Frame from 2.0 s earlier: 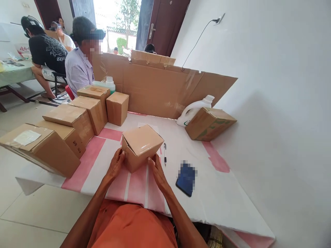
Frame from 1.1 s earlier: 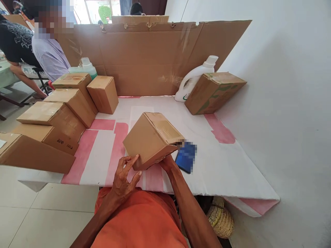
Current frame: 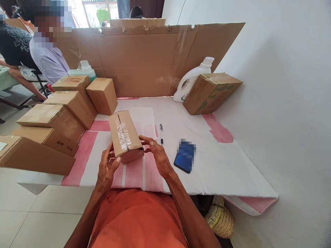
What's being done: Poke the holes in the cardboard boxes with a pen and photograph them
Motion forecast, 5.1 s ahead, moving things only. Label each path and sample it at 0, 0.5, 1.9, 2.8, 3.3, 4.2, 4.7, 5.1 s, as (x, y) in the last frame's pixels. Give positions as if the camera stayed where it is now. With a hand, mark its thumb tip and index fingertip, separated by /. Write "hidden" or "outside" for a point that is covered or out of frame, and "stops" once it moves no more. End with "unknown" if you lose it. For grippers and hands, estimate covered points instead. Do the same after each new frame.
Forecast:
small plain cardboard box: (126, 137) (130, 158) (128, 155) (139, 157) (129, 153) (130, 153) (133, 157) (138, 156)
black and clear pen: (161, 134) (161, 134) (161, 134) (161, 134) (161, 134) (171, 132) (171, 149) (170, 153)
left hand: (119, 156)/(114, 141) (112, 149)/(114, 140) (128, 137)/(117, 133) (139, 143)/(137, 133) (120, 137)/(120, 131) (127, 136)/(125, 130) (144, 155)/(133, 130) (147, 153)/(136, 131)
right hand: (150, 140)/(138, 136) (156, 134)/(143, 126) (135, 145)/(135, 132) (147, 143)/(146, 139) (170, 140)/(161, 143) (164, 131)/(168, 136) (144, 141)/(147, 141) (146, 140)/(144, 140)

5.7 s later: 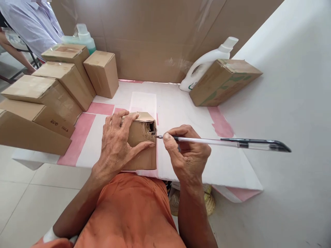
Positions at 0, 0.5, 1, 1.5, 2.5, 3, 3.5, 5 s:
small plain cardboard box: (140, 143) (156, 143) (153, 145) (143, 143) (131, 132) (130, 132) (142, 134) (137, 117)
black and clear pen: (223, 142) (168, 126) (164, 131) stops
black smartphone: (190, 146) (190, 146) (190, 146) (186, 144) (159, 127) (154, 131) hidden (183, 149)
left hand: (149, 140)/(139, 116) (149, 139)/(137, 115) (148, 138)/(137, 115) (147, 139)/(135, 116) (133, 136)/(132, 117) (137, 138)/(132, 116) (138, 135)/(131, 114) unknown
right hand: (165, 133)/(165, 141) (162, 134)/(161, 139) (177, 147)/(191, 150) (176, 148)/(183, 149) (166, 147)/(152, 130) (176, 144)/(147, 135) unknown

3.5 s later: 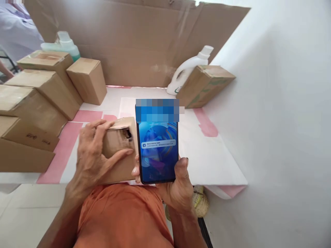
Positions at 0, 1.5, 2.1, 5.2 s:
small plain cardboard box: (119, 150) (124, 125) (112, 143) (74, 93)
green-printed coconut cardboard box: (204, 86) hidden hidden (166, 79)

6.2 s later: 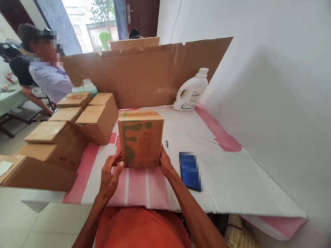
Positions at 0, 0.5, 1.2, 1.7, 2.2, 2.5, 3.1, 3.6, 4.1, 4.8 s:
green-printed coconut cardboard box: (141, 138) (128, 146) (127, 143) (113, 142) (122, 142) (130, 132) (134, 144) (135, 163) (145, 179) (152, 212)
left hand: (121, 160)/(121, 152) (136, 173)/(128, 150) (121, 154)/(109, 137) unknown
right hand: (160, 141)/(147, 140) (166, 140)/(149, 142) (156, 136)/(147, 133) (136, 153)/(129, 145) (135, 147)/(138, 128) (143, 133)/(141, 131) (152, 141)/(145, 147) (156, 168)/(152, 158) (145, 156)/(146, 145) (128, 161)/(141, 153)

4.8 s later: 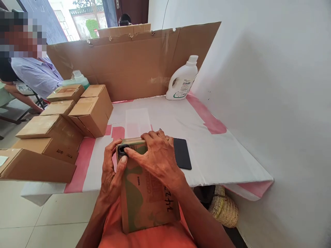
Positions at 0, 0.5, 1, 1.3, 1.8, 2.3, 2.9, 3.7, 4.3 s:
green-printed coconut cardboard box: (148, 186) (139, 184) (145, 183) (143, 181) (147, 181) (143, 177) (143, 178) (142, 177) (140, 179)
black and clear pen: (161, 134) (161, 134) (161, 134) (159, 133) (163, 153) (157, 158) (167, 160) (184, 119) (160, 131)
left hand: (124, 154)/(121, 141) (114, 155)/(113, 146) (121, 158)/(119, 148) (119, 156)/(115, 145) (131, 160)/(122, 142) (132, 161)/(122, 140) (131, 164)/(121, 141) (128, 161)/(118, 141) (128, 158)/(117, 138)
right hand: (124, 146)/(137, 139) (113, 153)/(129, 144) (168, 133)/(169, 139) (155, 137)/(161, 141) (149, 152)/(145, 151) (135, 157)/(129, 154) (138, 157)/(135, 160) (167, 119)/(169, 125) (169, 149)/(178, 146)

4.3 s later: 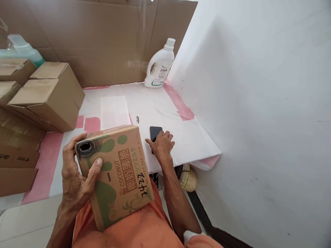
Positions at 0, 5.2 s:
green-printed coconut cardboard box: (116, 176) (117, 151)
black smartphone: (156, 136) (78, 179)
left hand: (101, 156)/(85, 134) (86, 150)/(80, 152)
right hand: (147, 138)/(155, 134) (112, 151)/(90, 173)

